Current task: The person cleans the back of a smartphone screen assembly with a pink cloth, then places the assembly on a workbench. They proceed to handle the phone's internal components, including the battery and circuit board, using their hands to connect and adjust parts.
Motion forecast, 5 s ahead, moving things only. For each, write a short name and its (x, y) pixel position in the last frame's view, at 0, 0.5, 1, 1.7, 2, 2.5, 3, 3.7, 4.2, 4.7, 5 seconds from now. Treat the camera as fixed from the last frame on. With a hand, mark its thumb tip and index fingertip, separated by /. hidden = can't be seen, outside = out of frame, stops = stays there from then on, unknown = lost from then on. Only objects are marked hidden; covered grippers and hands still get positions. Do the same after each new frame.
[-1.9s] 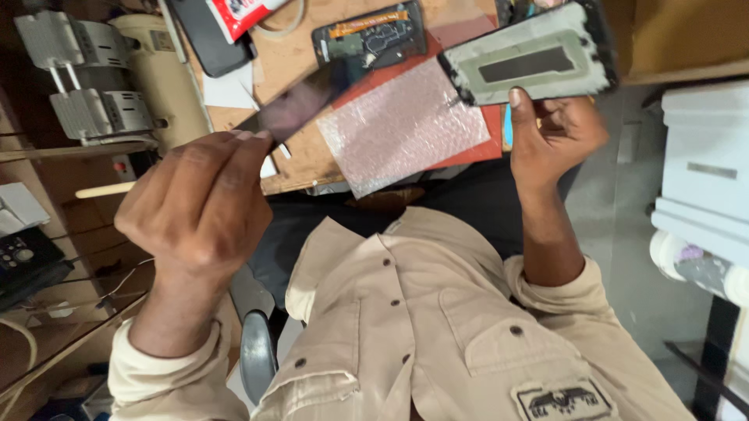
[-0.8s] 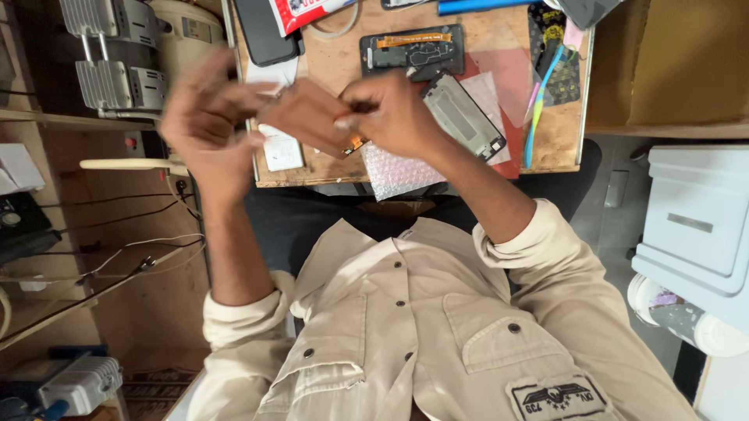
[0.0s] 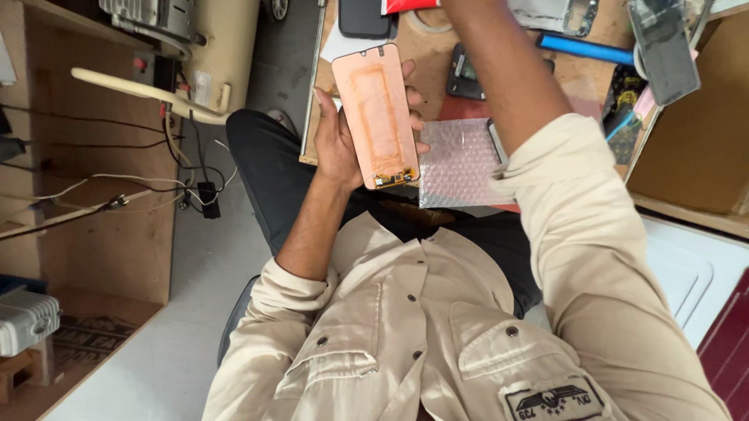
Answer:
copper-backed phone screen assembly: (376, 116) (408, 153) (442, 179) (451, 197) (451, 192) (449, 179) (446, 160) (437, 146) (436, 153) (444, 159) (456, 161)
pink cloth: hidden (477, 125) (467, 169) (472, 175) (473, 179) (461, 176) (460, 180) (534, 217) (508, 220) (518, 210) (505, 231)
left hand: (308, 86)/(402, 64) (366, 124)/(428, 108) (406, 145)/(460, 138) (402, 150)/(470, 149) (399, 150)/(470, 154) (404, 140)/(474, 142) (403, 136)/(467, 116) (380, 136)/(438, 90) (374, 147)/(438, 92) (380, 154)/(448, 99) (397, 167)/(466, 107)
right hand: (456, 27)/(452, 22) (465, 168)/(463, 136) (459, 244)/(447, 174) (465, 249)/(452, 185) (466, 232)/(448, 194) (463, 231)/(447, 185) (451, 235)/(449, 184) (529, 211)/(536, 207) (505, 225)/(506, 216) (524, 208)/(527, 186) (485, 219)/(481, 204)

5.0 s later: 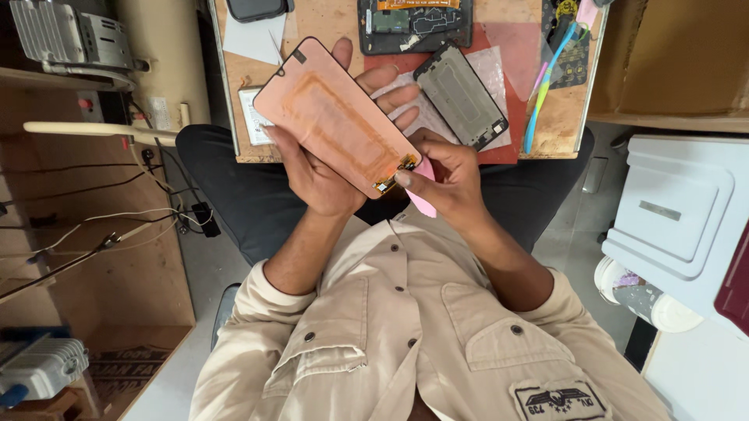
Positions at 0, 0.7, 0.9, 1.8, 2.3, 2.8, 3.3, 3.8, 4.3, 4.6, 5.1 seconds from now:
copper-backed phone screen assembly: (337, 117) (332, 143) (329, 130) (345, 126) (341, 127) (338, 131) (358, 123) (396, 152) (402, 159) stops
pink cloth: (423, 189) (421, 198) (419, 203) (428, 151) (416, 196) (418, 191) (446, 134) (378, 184) (376, 196) (395, 152) (404, 160)
left hand: (258, 132)/(340, 54) (249, 179)/(357, 86) (243, 148)/(342, 73) (269, 125)/(353, 69) (264, 132)/(350, 70) (265, 134)/(349, 77) (298, 98)/(383, 73) (359, 106)/(419, 105) (369, 115)/(426, 123) (374, 118)/(427, 128) (373, 115)/(430, 122)
right hand: (398, 179)/(396, 164) (400, 197)/(408, 190) (412, 188)/(406, 174) (443, 157)/(429, 137) (417, 171)/(409, 166) (412, 173)/(410, 170) (440, 158)/(434, 145) (405, 199)/(383, 185) (407, 204)/(379, 190) (411, 201)/(392, 179) (412, 201)/(386, 181)

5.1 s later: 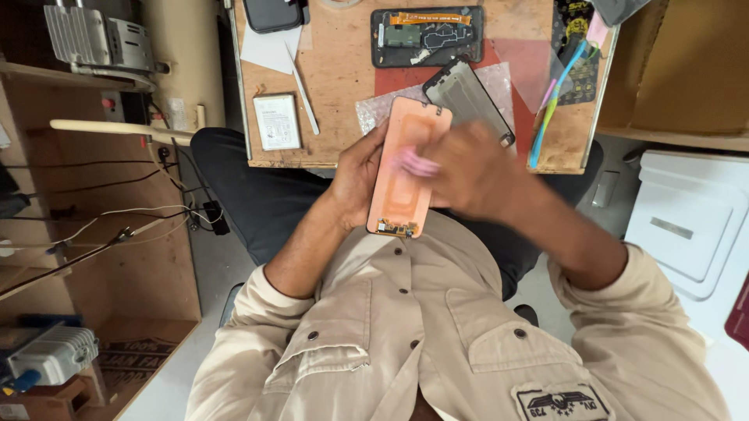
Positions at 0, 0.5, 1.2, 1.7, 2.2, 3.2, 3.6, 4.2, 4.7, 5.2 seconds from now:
copper-backed phone screen assembly: (408, 167) (410, 165) (408, 164) (410, 161) (414, 162) (416, 162) (411, 174) (411, 184) (404, 195) (410, 162)
pink cloth: (413, 164) (403, 187) (396, 186) (390, 196) (384, 203) (385, 209) (423, 123) (417, 164) (422, 143) (404, 160)
left hand: (383, 118)/(441, 125) (383, 116)/(441, 124) (383, 113)/(442, 120) (383, 115)/(442, 122) (386, 111)/(446, 123) (382, 110)/(444, 126) (387, 120)/(439, 138) (375, 134)/(434, 155) (374, 142)/(437, 170) (377, 113)/(447, 128)
right hand: (420, 205)/(394, 184) (421, 203)/(396, 189) (415, 207)/(391, 190) (413, 216)/(397, 193) (412, 220)/(392, 196) (417, 209)/(401, 191) (427, 174)/(417, 147) (430, 196)/(419, 165) (431, 202)/(418, 166) (414, 205)/(400, 187)

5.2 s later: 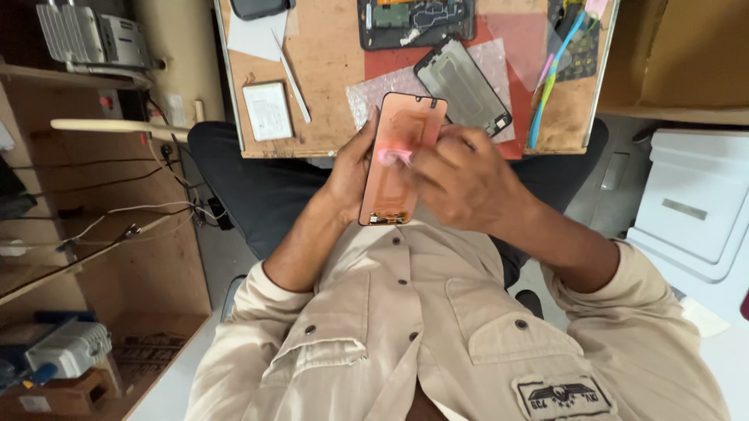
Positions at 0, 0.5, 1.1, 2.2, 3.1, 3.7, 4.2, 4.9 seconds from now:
copper-backed phone screen assembly: (401, 158) (398, 154) (402, 162) (405, 167) (404, 160) (407, 168) (406, 172) (405, 188)
pink cloth: (394, 157) (388, 166) (380, 210) (392, 185) (399, 171) (393, 184) (391, 186) (415, 137)
left hand: (365, 110)/(438, 122) (362, 103)/(446, 115) (363, 107)/(448, 122) (370, 113)/(448, 126) (367, 110)/(440, 116) (372, 117)/(437, 110) (378, 116)/(442, 111) (366, 133)/(443, 130)
right hand: (407, 201)/(392, 184) (412, 195)/(388, 168) (417, 196)/(391, 172) (413, 202)/(392, 182) (420, 183)/(394, 170) (417, 195)/(396, 177) (419, 182)/(399, 163) (429, 184)/(409, 149)

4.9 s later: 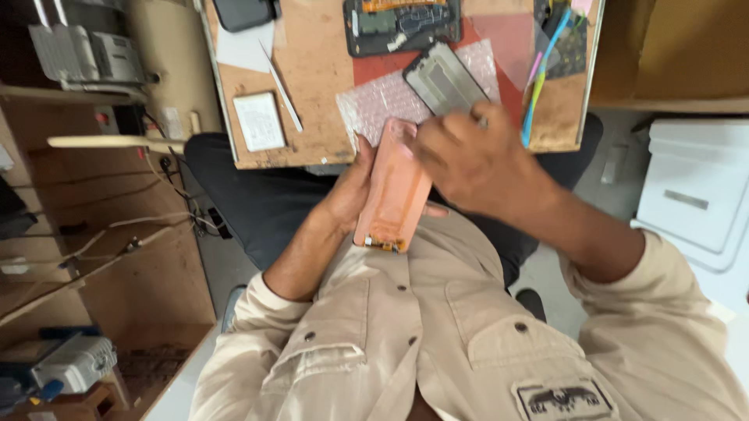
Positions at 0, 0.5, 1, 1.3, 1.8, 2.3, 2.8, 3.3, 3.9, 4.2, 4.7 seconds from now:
copper-backed phone screen assembly: (398, 185) (399, 173) (393, 166) (401, 156) (405, 158) (407, 161) (413, 164) (410, 162) (421, 152) (436, 122) (448, 120)
pink cloth: (406, 132) (396, 141) (419, 182) (464, 169) (457, 184) (459, 187) (457, 189) (455, 188) (469, 184) (465, 181) (469, 187)
left hand: (355, 130)/(436, 124) (343, 129)/(419, 115) (355, 128)/(412, 93) (395, 136)/(413, 96) (404, 138)/(388, 113) (407, 143)/(388, 115) (424, 148)/(406, 114) (404, 107)/(398, 107) (287, 114)/(294, 118) (397, 169)/(394, 157) (396, 163)/(401, 166)
right hand: (422, 180)/(400, 145) (405, 172)/(391, 139) (434, 171)/(420, 153) (436, 172)/(440, 152) (419, 176)/(424, 171) (421, 180)/(427, 173) (424, 179)/(447, 184) (422, 177)/(435, 175) (436, 166)/(438, 166) (443, 140)/(441, 139) (454, 138)/(456, 143)

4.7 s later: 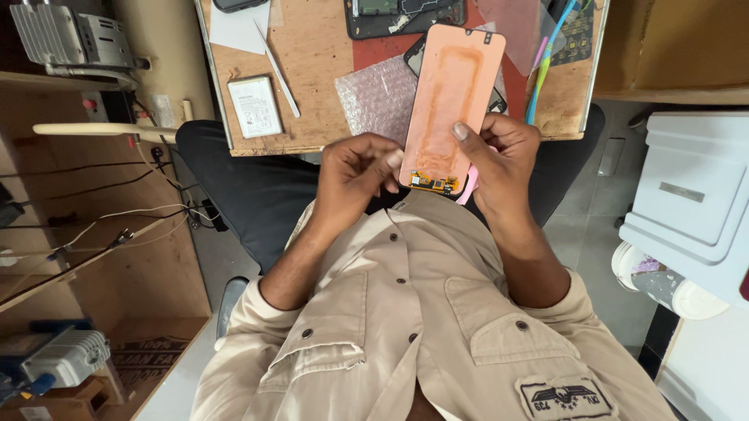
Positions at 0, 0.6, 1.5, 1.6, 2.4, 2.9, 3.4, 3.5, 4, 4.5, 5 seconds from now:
copper-backed phone screen assembly: (451, 110) (467, 107) (392, 100) (388, 100) (374, 102) (371, 102) (368, 101) (369, 102) (366, 103) (356, 101) (342, 110)
pink cloth: (470, 180) (479, 180) (485, 182) (488, 173) (440, 210) (460, 206) (471, 208) (479, 206) (478, 210) (481, 186) (436, 171)
left hand: (396, 154)/(401, 157) (407, 171)/(412, 163) (402, 140)/(400, 117) (399, 139)/(398, 117) (398, 149)/(387, 123) (393, 149)/(384, 121) (390, 149)/(381, 123) (390, 150)/(382, 122) (391, 154)/(382, 128) (387, 153)/(374, 128) (388, 149)/(379, 139)
right hand: (456, 129)/(458, 134) (467, 133)/(468, 144) (489, 158)/(490, 139) (497, 161)/(508, 139) (448, 181)/(447, 177) (445, 194)/(451, 178) (456, 185)/(459, 179) (463, 179)/(463, 172) (462, 182)/(460, 176) (489, 166)/(508, 164) (417, 174)/(423, 165)

